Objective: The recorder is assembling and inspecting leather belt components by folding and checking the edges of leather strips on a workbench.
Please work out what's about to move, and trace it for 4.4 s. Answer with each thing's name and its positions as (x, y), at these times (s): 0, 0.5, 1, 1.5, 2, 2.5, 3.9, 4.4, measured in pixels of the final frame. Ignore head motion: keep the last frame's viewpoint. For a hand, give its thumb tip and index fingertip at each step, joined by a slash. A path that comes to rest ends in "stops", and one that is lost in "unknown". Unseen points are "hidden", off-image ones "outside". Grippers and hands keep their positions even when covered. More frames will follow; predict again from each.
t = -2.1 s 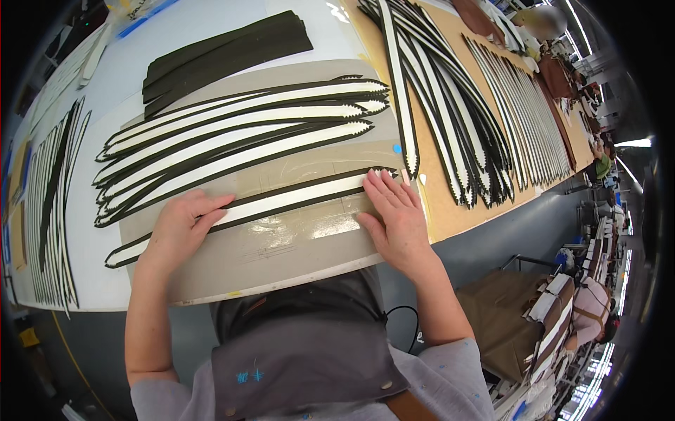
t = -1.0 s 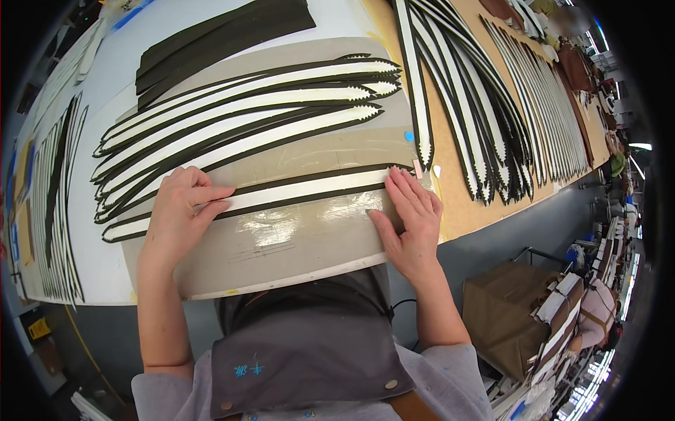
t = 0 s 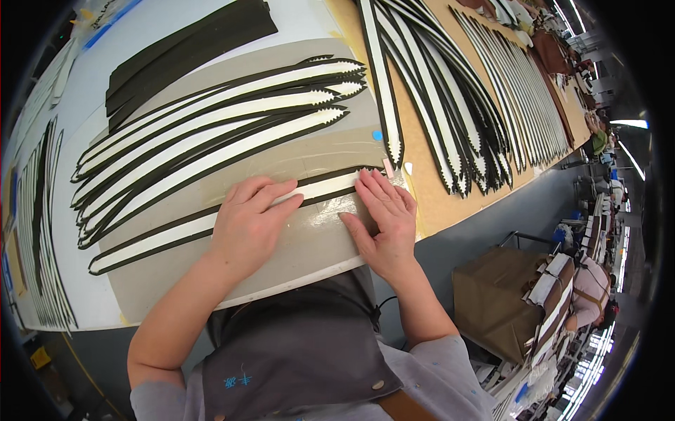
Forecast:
dark leather strip with white lining: (234, 214) (236, 211) (231, 214) (230, 216) (224, 215) (220, 217) (208, 221) (200, 225)
left hand: (280, 214)/(298, 198) (284, 211)/(298, 197) (284, 216)/(300, 197) (284, 216)/(306, 195) (294, 220)/(313, 196) (299, 213)/(318, 196) (265, 223)/(263, 184) (262, 222)/(271, 196)
right hand: (347, 215)/(359, 182) (348, 215)/(362, 180) (349, 213)/(361, 180) (353, 211)/(363, 178) (363, 185)/(365, 148) (336, 212)/(330, 176) (305, 236)/(311, 186) (307, 234)/(312, 185)

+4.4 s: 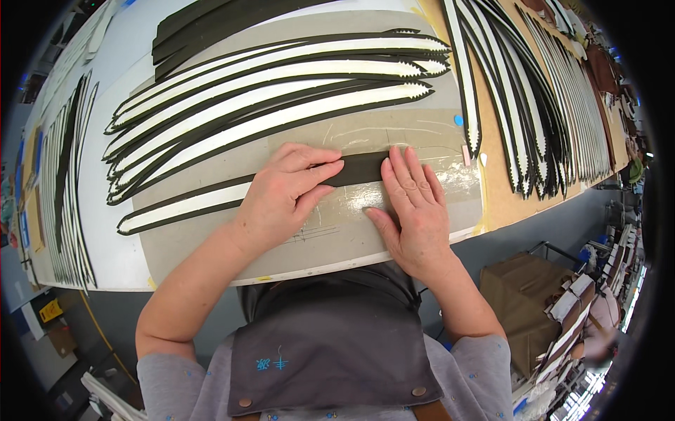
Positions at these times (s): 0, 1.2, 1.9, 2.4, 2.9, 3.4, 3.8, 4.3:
dark leather strip with white lining: (256, 188) (248, 187) (249, 188) (254, 189) (251, 184) (256, 189) (248, 190) (240, 192)
left hand: (328, 192)/(342, 165) (310, 208)/(319, 170) (332, 181)/(319, 163) (340, 180)/(331, 169) (328, 182)/(340, 172) (316, 197)/(337, 177) (315, 197)/(334, 178) (303, 198)/(309, 180)
right hand: (372, 211)/(386, 159) (371, 215)/(369, 161) (383, 170)/(382, 143) (385, 174)/(389, 159) (393, 174)/(393, 162) (389, 197)/(385, 172) stops

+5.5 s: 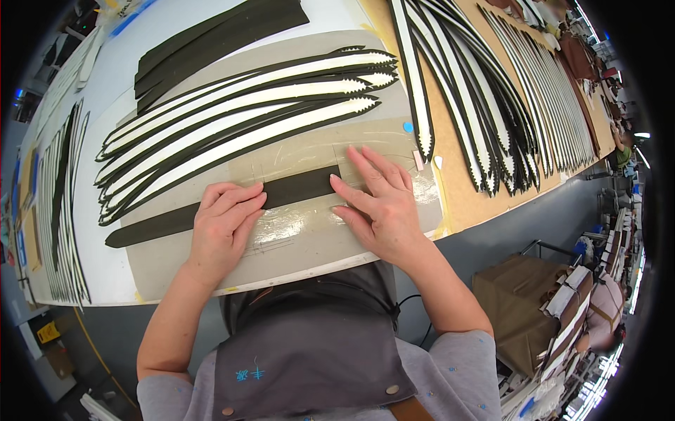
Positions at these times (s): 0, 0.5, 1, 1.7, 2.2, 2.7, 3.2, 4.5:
dark leather strip with white lining: (224, 204) (224, 205) (223, 207) (211, 210) stops
small white chalk piece: (439, 162) (439, 162) (440, 162) (300, 172) (281, 178) (289, 175) (293, 172) (291, 192)
left hand: (257, 213)/(264, 196) (261, 212)/(266, 196) (259, 213)/(265, 195) (270, 212)/(283, 194) (278, 209)/(287, 197) (279, 208)/(283, 204) (278, 211)/(287, 195) (275, 210)/(283, 194)
right hand: (341, 210)/(336, 183) (342, 209)/(338, 182) (448, 158)/(452, 151) (304, 174)/(304, 168) (289, 168)/(293, 165) (296, 168)/(304, 167) (302, 169)/(308, 167) (299, 195)/(301, 194)

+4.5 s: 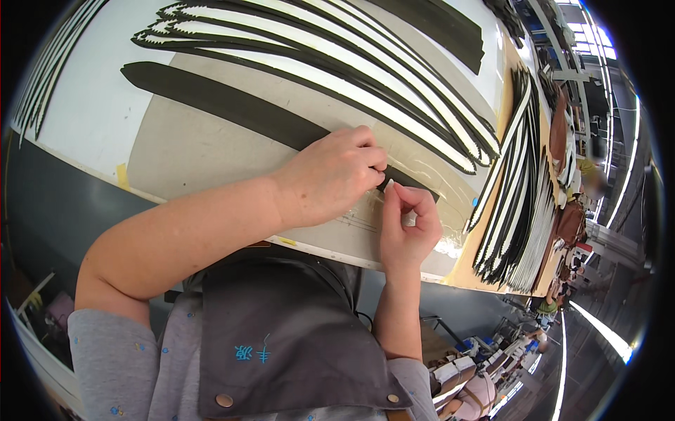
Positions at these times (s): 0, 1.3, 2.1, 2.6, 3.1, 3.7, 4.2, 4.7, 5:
dark leather strip with white lining: (287, 128) (506, 221) (356, 160) (363, 169) (358, 170) (365, 169) (369, 172) (361, 169) (355, 167)
small white chalk piece: (390, 183) (466, 232) stops
left hand: (360, 184)/(377, 177) (546, 183)/(542, 176) (213, 102)/(221, 72) (172, 106)/(161, 133) (394, 205)/(413, 200) (396, 203)/(416, 194) (395, 202)/(415, 191) (398, 204)/(414, 198) (398, 205)/(414, 200)
right hand: (389, 189)/(393, 190) (403, 233)/(453, 197) (405, 221)/(434, 198) (400, 233)/(436, 211) (401, 232)/(435, 210) (397, 232)/(435, 208) (398, 234)/(435, 210) (401, 235)/(437, 213) (416, 232)/(451, 208)

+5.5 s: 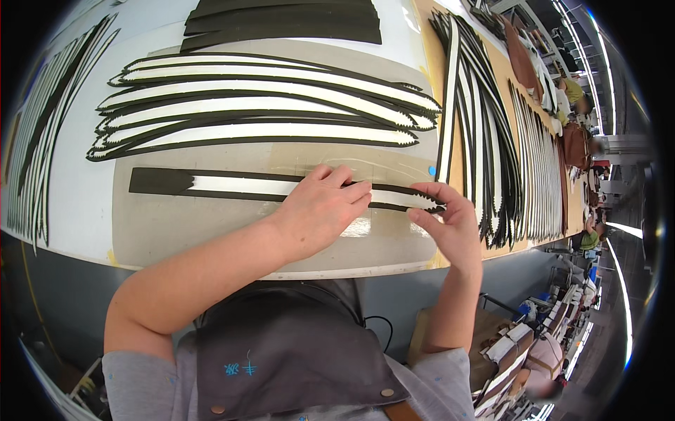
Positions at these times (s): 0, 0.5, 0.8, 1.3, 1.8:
dark leather strip with white lining: (285, 188) (254, 186) (259, 186) (258, 186) (252, 186)
left hand: (339, 210)/(362, 196) (336, 211)/(349, 207) (346, 206)/(347, 184) (322, 208)/(335, 168) (302, 205)/(317, 187)
right hand: (406, 216)/(408, 191) (361, 223)/(368, 186) (354, 227)/(360, 190) (346, 226)/(354, 190) (353, 226)/(360, 189)

